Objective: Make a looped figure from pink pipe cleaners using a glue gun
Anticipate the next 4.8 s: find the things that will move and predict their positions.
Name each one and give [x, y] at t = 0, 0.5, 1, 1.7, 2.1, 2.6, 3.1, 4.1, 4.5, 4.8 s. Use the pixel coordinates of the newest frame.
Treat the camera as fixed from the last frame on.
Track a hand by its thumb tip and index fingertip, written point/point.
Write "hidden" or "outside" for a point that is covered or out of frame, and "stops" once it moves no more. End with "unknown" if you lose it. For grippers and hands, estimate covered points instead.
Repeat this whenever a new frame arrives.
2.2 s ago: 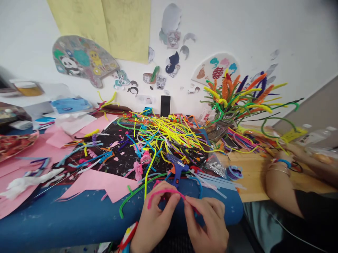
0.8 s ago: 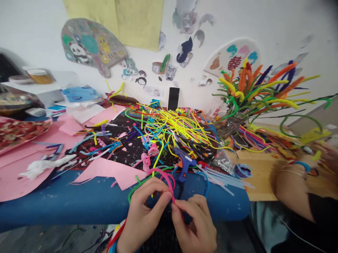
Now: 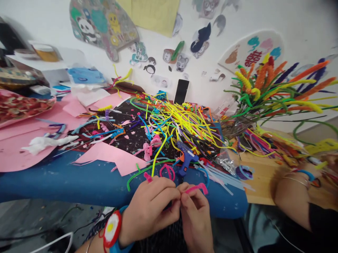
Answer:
pink pipe cleaner: [191, 189] [188, 200] [195, 194] [187, 191] [187, 197] [184, 215] [180, 205] [190, 193] [193, 205] [189, 204]
left hand: [173, 194]/[180, 201] [178, 214]/[176, 223] [158, 181]/[160, 174] [174, 192]/[180, 199] [175, 202]/[172, 211] [177, 231]/[169, 240] [180, 195]/[190, 213] [182, 197]/[179, 209] [187, 213]/[181, 224] [174, 205]/[171, 217]
right hand: [182, 194]/[181, 203] [190, 195]/[185, 210] [187, 195]/[181, 202] [193, 194]/[195, 194] [213, 187]/[208, 192] [200, 182]/[197, 190] [194, 183]/[192, 185] [216, 176]/[210, 182] [220, 177]/[220, 181] [235, 194]/[228, 201]

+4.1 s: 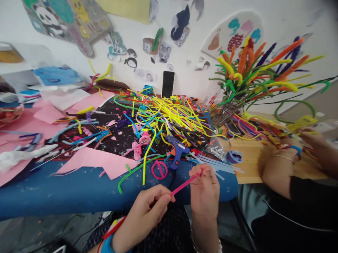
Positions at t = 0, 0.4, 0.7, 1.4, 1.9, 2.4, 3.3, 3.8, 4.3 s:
pink pipe cleaner: [181, 187] [183, 198] [178, 199] [171, 158] [165, 171] [162, 188] [160, 163] stops
left hand: [171, 192]/[171, 204] [177, 207]/[174, 218] [163, 202]/[162, 213] [159, 178]/[154, 186] [163, 182]/[163, 183] [155, 204]/[151, 209] [153, 169]/[154, 169] stops
right hand: [204, 166]/[199, 173] [208, 167]/[208, 171] [220, 182]/[215, 189] [178, 174]/[164, 167] [171, 167]/[164, 168] [175, 175]/[171, 171] [170, 164]/[166, 160] [170, 163]/[169, 163] [171, 167]/[166, 165]

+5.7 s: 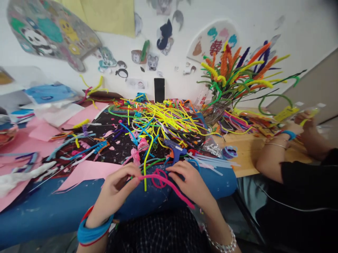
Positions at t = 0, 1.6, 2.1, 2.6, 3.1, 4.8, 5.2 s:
pink pipe cleaner: [168, 182] hidden hidden [179, 192] [174, 130] [136, 110] [152, 106]
black scissors: hidden hidden hidden hidden [187, 137] hidden [183, 130]
right hand: [170, 172]/[165, 170] [145, 229]/[144, 218] unknown

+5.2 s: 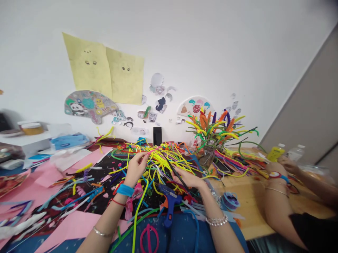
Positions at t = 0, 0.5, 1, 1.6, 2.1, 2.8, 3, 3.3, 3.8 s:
pink pipe cleaner: [151, 153] [158, 155] [154, 157] [162, 175] [156, 222] [148, 230] [149, 230] stops
black scissors: [178, 175] [174, 174] [174, 165] hidden hidden hidden hidden hidden hidden
left hand: [149, 155]/[149, 155] [155, 158]/[155, 159] [154, 159]/[154, 160] [163, 174]/[163, 179] [150, 226]/[155, 231] [143, 234]/[143, 239] [142, 234]/[144, 240] [143, 234]/[147, 238] [144, 236]/[147, 239]
right hand: [171, 179]/[170, 178] [166, 177]/[168, 180] [169, 172]/[170, 171] [168, 175]/[163, 170] [168, 217]/[161, 216] [154, 230]/[153, 233] [156, 229]/[154, 233] [159, 228]/[156, 230] [159, 228]/[156, 232]

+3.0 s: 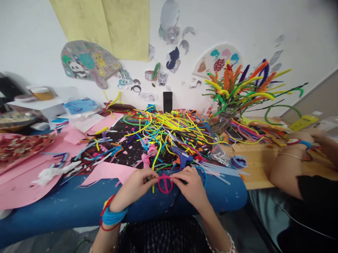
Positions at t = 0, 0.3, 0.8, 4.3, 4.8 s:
pink pipe cleaner: [164, 177] [165, 176] [166, 177] hidden [187, 187]

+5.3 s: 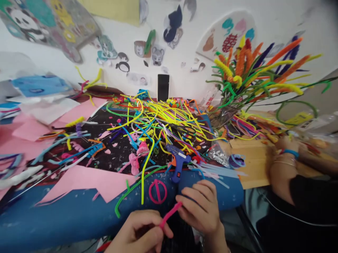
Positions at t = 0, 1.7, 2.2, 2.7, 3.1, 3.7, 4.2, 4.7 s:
pink pipe cleaner: [171, 213] [173, 225] [166, 209] [162, 197] [160, 187] [169, 175] [177, 179] [165, 172]
right hand: [179, 205]/[178, 197] [185, 217]/[175, 216] unknown

